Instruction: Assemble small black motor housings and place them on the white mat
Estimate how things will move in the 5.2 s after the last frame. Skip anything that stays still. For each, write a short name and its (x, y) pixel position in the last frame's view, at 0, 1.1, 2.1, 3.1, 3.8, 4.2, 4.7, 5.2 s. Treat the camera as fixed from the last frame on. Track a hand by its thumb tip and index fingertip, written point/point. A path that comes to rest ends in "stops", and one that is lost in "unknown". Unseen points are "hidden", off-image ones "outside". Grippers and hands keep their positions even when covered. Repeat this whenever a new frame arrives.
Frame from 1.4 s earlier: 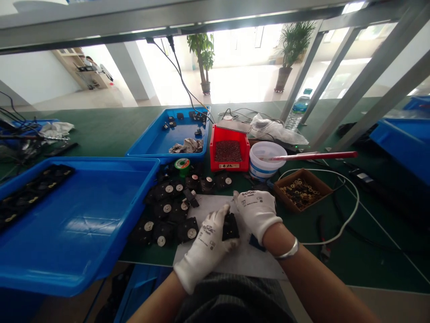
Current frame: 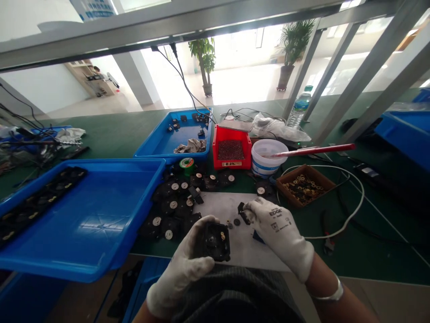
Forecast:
black square motor housing: (215, 242) (217, 250) (220, 246) (229, 253) (231, 254) (230, 256) (227, 251) (227, 244)
black cover plate with silver disc: (245, 214) (246, 204) stops
left hand: (215, 256)/(214, 219) (216, 266)/(209, 230) (222, 262)/(211, 228) (231, 266)/(222, 235) (231, 266)/(225, 235) (229, 266)/(226, 238) (231, 266)/(216, 230) (226, 254)/(220, 227)
right hand: (249, 209)/(247, 213) (248, 230)/(243, 232) (237, 221)/(236, 222) (242, 246)/(236, 245) (240, 248)/(237, 250) (241, 247)/(239, 258) (244, 251)/(234, 246) (282, 228)/(274, 225)

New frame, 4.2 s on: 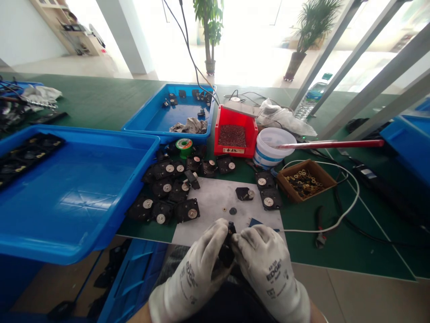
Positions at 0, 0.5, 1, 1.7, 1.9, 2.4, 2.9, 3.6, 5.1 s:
black square motor housing: (227, 245) (225, 240) (224, 233) (223, 227) (224, 227) (223, 227) (236, 207) (234, 207) (220, 201)
left hand: (224, 254)/(226, 228) (227, 254)/(214, 218) (221, 243)/(219, 215) (220, 236)/(216, 210) (221, 235)/(219, 210) (222, 236)/(219, 211) (236, 220)/(229, 191) (239, 219)/(228, 190) (224, 213)/(202, 186)
right hand: (238, 237)/(236, 247) (243, 242)/(233, 236) (286, 221)/(277, 218) (294, 183)/(296, 178) (295, 182)/(297, 181) (314, 170)/(311, 172) (293, 181)/(292, 180) (243, 204)/(240, 204) (269, 191)/(265, 188)

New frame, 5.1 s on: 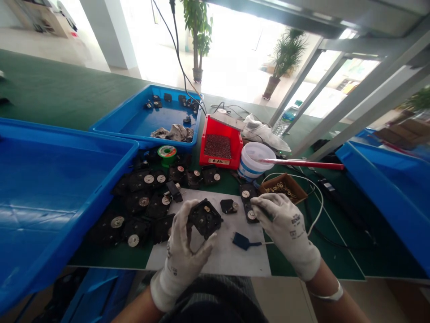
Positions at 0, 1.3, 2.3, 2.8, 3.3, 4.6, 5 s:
black square motor housing: (205, 218) (193, 214) (197, 215) (204, 216) (210, 221) (215, 228) (216, 229)
left hand: (209, 231)/(186, 202) (202, 227)/(173, 202) (206, 227)/(181, 201) (212, 229)/(189, 201) (218, 235)/(200, 204) (227, 244)/(204, 206) (226, 246)/(205, 207)
right hand: (253, 205)/(249, 202) (223, 223)/(222, 225) (219, 214)/(218, 212) (222, 212)/(220, 207) (216, 225)/(218, 221) (224, 229)/(220, 228) (225, 229)/(221, 233)

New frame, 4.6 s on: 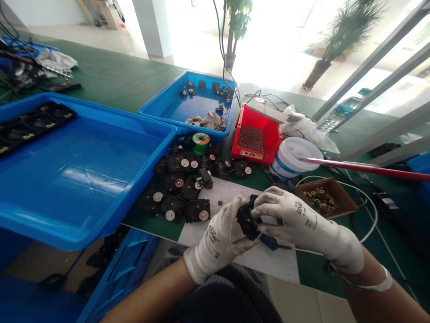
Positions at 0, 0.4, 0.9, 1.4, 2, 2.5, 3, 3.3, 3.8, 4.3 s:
black square motor housing: (248, 221) (248, 222) (248, 221) (252, 219) (227, 208) (225, 208) (228, 210) (228, 209) (235, 213) (236, 215)
left hand: (260, 239)/(242, 197) (259, 241)/(242, 199) (257, 241)/(245, 200) (256, 238)/(241, 199) (230, 220)/(212, 194) (231, 221)/(213, 195) (234, 223)/(215, 195) (235, 223)/(216, 195) (240, 225)/(227, 196) (241, 228)/(229, 197)
right hand: (256, 224)/(252, 222) (257, 224)/(252, 227) (250, 225)/(249, 208) (259, 229)/(250, 190) (242, 214)/(241, 217) (242, 216)/(238, 220) (247, 225)/(247, 227) (243, 220)/(242, 222) (240, 208)/(238, 204) (244, 210)/(239, 208)

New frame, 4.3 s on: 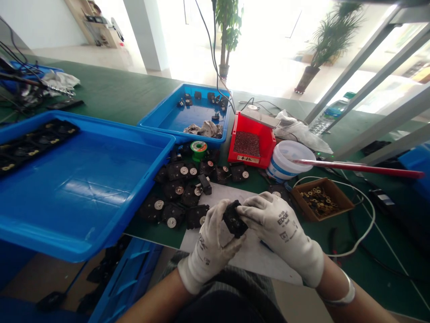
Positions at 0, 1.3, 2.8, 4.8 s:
black square motor housing: (235, 219) (235, 218) (236, 216) (251, 204)
long red applicator stick: (361, 168) (361, 168) (361, 168) (335, 235)
left hand: (241, 231)/(227, 202) (239, 229)/(237, 210) (241, 232)/(240, 228) (249, 217)/(239, 181)
right hand: (243, 214)/(238, 212) (246, 214)/(239, 200) (250, 210)/(243, 201) outside/(391, 293)

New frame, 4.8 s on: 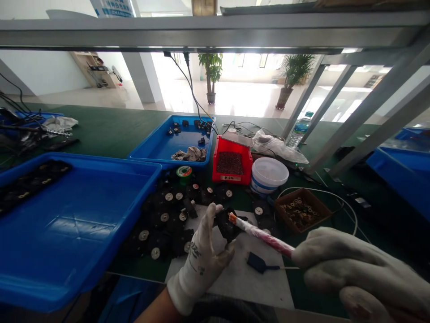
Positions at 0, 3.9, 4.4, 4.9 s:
black square motor housing: (227, 224) (229, 244) (229, 244) (226, 242)
long red applicator stick: (282, 247) (298, 185) stops
left hand: (229, 237)/(213, 204) (185, 139)/(183, 132) (235, 281)/(235, 226) (225, 258)/(219, 224)
right hand: (337, 287)/(319, 296) (203, 173)/(197, 159) (246, 228)/(238, 220) (245, 222)/(237, 216)

